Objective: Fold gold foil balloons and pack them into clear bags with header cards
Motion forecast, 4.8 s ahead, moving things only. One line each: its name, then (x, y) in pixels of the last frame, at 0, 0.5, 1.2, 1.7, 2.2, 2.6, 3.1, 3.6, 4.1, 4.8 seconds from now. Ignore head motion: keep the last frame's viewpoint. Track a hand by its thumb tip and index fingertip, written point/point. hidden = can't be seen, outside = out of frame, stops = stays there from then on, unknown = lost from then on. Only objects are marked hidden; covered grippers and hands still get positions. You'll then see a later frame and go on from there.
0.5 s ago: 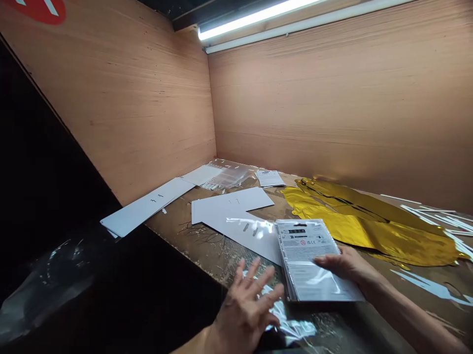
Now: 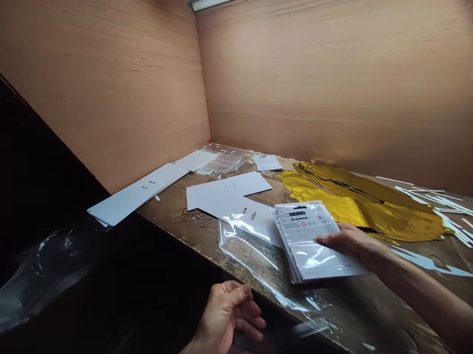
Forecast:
stack of packaged balloons with printed cards: (314, 241) (381, 293) (349, 276) (380, 291) (361, 299) (342, 305) (342, 297) (338, 291) (355, 294) (339, 280)
clear plastic bag: (265, 273) (262, 239) (263, 246) (266, 241) (256, 237) (249, 239) (251, 235) (248, 233) (258, 234) (290, 231)
left hand: (251, 281)/(249, 297) (273, 242)/(268, 255) (295, 281)/(290, 244) (291, 267)/(292, 255) (289, 251)/(285, 257) (289, 246)/(290, 254) (293, 236)/(294, 243) (293, 226)/(295, 230) (313, 269)/(313, 269) (278, 240)/(278, 244)
right hand: (320, 240)/(313, 235) (402, 296)/(369, 270) (355, 269)/(338, 259) (392, 283)/(357, 261) (388, 302)/(346, 267) (379, 317)/(335, 269) (371, 304)/(312, 241) (363, 305)/(309, 239) (361, 308)/(307, 254) (394, 300)/(328, 240)

